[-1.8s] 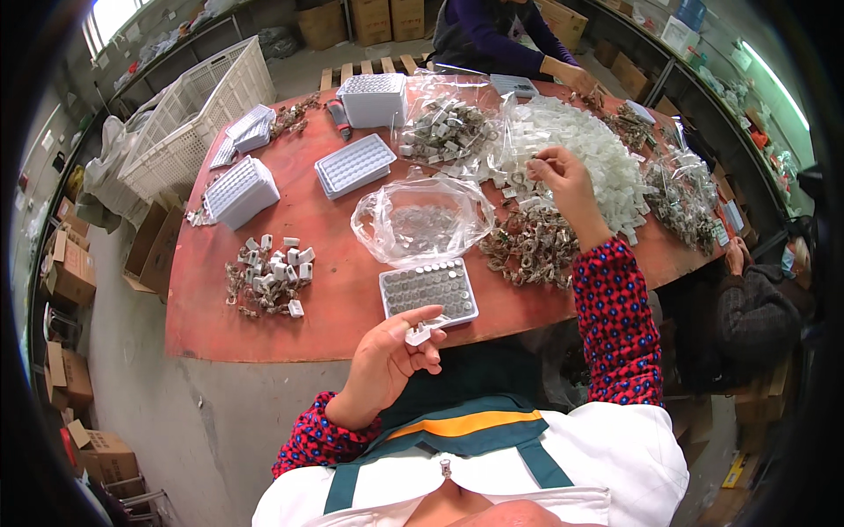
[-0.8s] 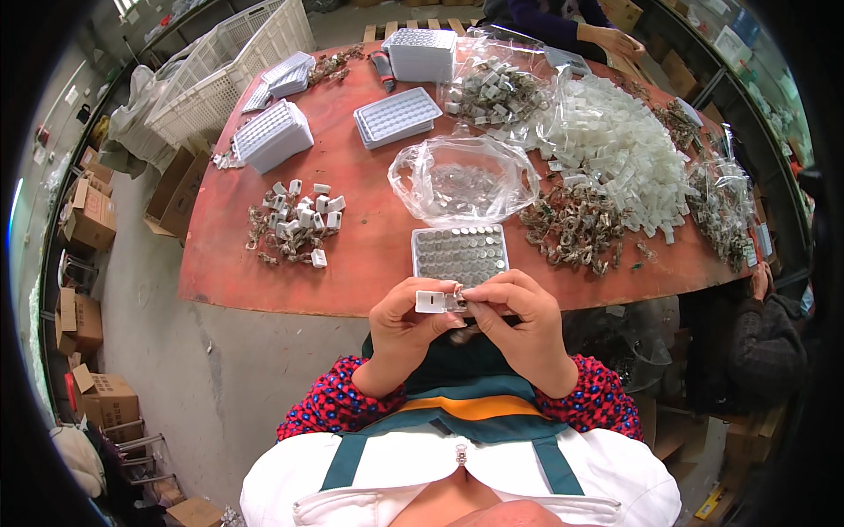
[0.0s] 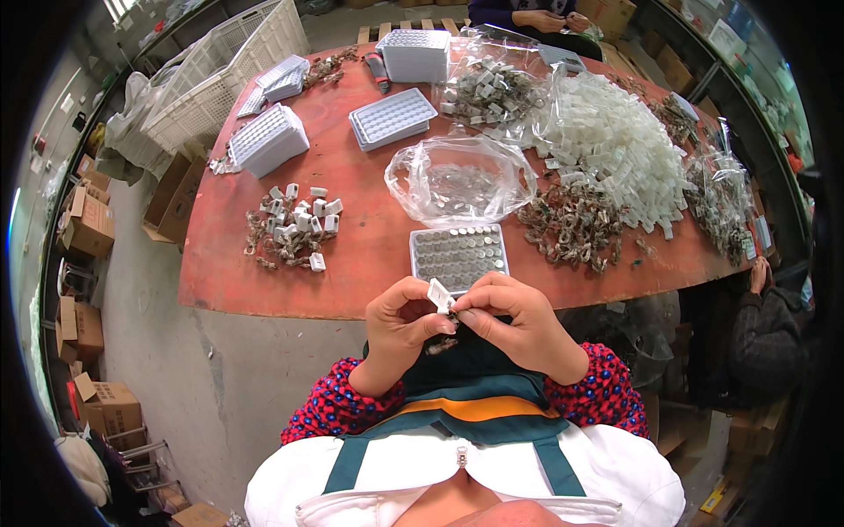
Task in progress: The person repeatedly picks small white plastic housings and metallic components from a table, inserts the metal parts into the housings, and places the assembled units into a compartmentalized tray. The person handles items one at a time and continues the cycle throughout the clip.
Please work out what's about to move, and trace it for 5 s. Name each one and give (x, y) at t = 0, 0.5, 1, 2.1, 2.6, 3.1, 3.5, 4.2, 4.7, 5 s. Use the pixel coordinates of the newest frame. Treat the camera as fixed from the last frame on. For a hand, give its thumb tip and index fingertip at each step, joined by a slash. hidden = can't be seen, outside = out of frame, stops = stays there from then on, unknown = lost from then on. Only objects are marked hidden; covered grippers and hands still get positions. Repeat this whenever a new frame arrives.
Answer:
white plastic housing with wire bundle: (440, 298) (415, 280) (420, 284) (423, 283) (422, 286) (423, 284) (427, 286) (423, 288) (404, 274) (397, 280)
left hand: (450, 320)/(438, 294) (429, 295)/(432, 273) (431, 301)/(433, 272) (432, 295)/(431, 268) (435, 296)/(430, 278) (437, 297)/(432, 281) (439, 299)/(434, 281) (434, 301)/(433, 284) (405, 287)/(418, 268) (393, 294)/(401, 279)
right hand: (466, 319)/(454, 308) (446, 317)/(444, 288) (454, 307)/(447, 304) (455, 306)/(457, 298) (456, 306)/(459, 297) (453, 308)/(457, 297) (454, 308)/(459, 298) (452, 308)/(449, 305) (474, 282)/(475, 277) (472, 274)/(472, 264)

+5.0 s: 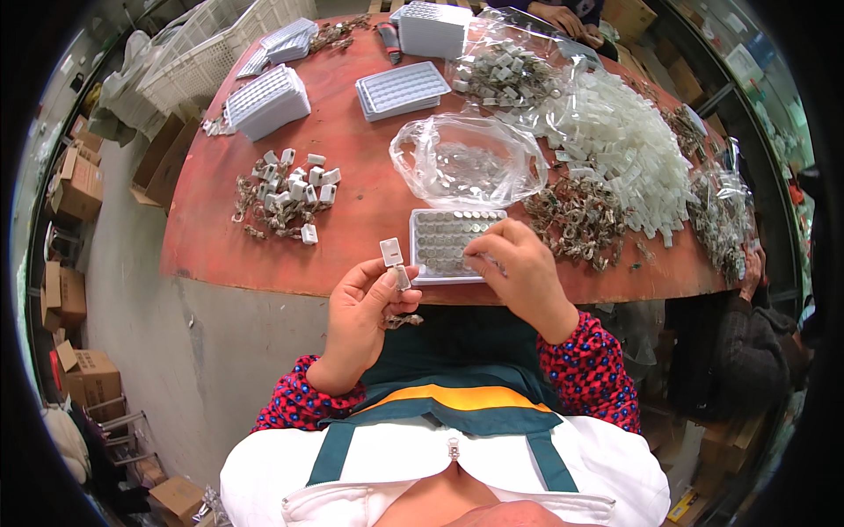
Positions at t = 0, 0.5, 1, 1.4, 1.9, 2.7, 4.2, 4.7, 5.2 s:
white plastic housing with wire bundle: (394, 260) (405, 274) (407, 271) (413, 270) (411, 272) (416, 271) (414, 269) (422, 281) (415, 299)
left hand: (389, 274)/(398, 259) (404, 296)/(404, 275) (406, 295)/(405, 273) (409, 295)/(411, 272) (406, 291)/(407, 275) (412, 294)/(410, 275) (411, 292)/(410, 271) (421, 296)/(420, 269) (413, 309)/(414, 277)
right hand: (473, 260)/(475, 250) (446, 268)/(437, 257) (436, 255)/(436, 246) (424, 290)/(423, 280) (449, 260)/(443, 250) (429, 290)/(426, 277) (427, 294)/(426, 277) (434, 274)/(432, 263) (428, 314)/(419, 295)

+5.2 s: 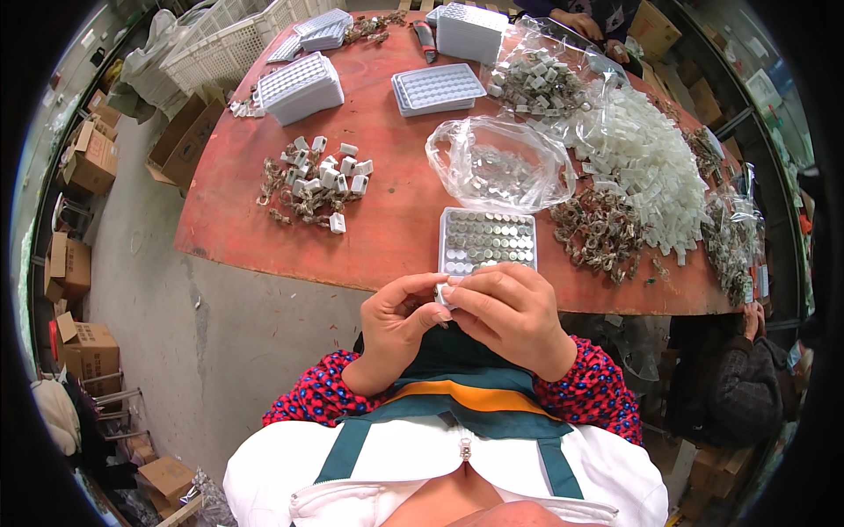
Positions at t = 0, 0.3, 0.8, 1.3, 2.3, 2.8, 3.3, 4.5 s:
white plastic housing with wire bundle: (444, 295) (437, 290) (434, 272) (439, 276) (450, 294) (369, 220) hidden (349, 226)
left hand: (441, 305)/(443, 273) (433, 293)/(436, 273) (413, 267)/(434, 247) (416, 267)/(440, 251) (434, 287)/(454, 272) (365, 219)/(366, 199) (372, 200)/(374, 179) (476, 284)/(480, 262)
right hand: (455, 311)/(451, 292) (454, 306)/(451, 288) (479, 182)/(476, 173) (489, 214)/(483, 204) (470, 297)/(470, 284) (607, 175)/(607, 173) (620, 171)/(624, 168) (589, 209)/(593, 202)

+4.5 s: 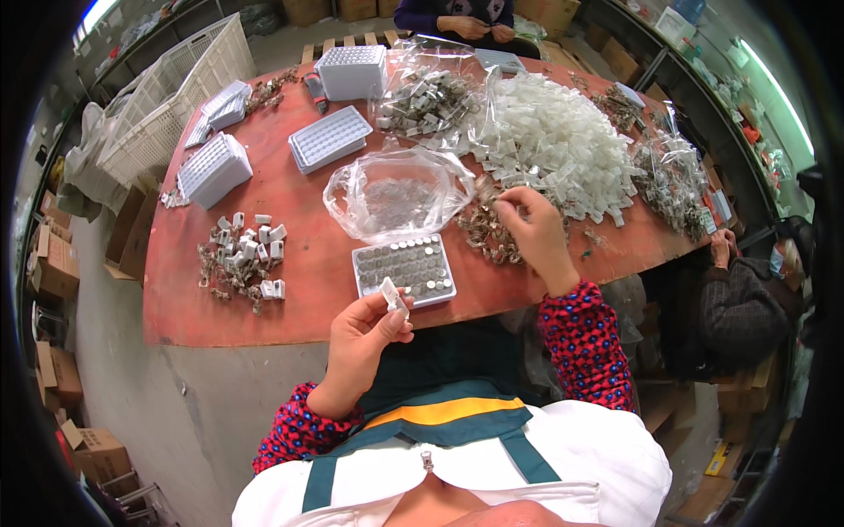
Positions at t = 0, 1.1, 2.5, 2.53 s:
white plastic housing: (394, 298) (474, 214) (476, 223) (476, 223)
coiled metal wire component: (485, 198) (497, 206) (493, 220) (493, 220)
left hand: (398, 312)/(400, 290) (494, 217)/(489, 192) (489, 235)/(481, 212) (488, 235)/(480, 212)

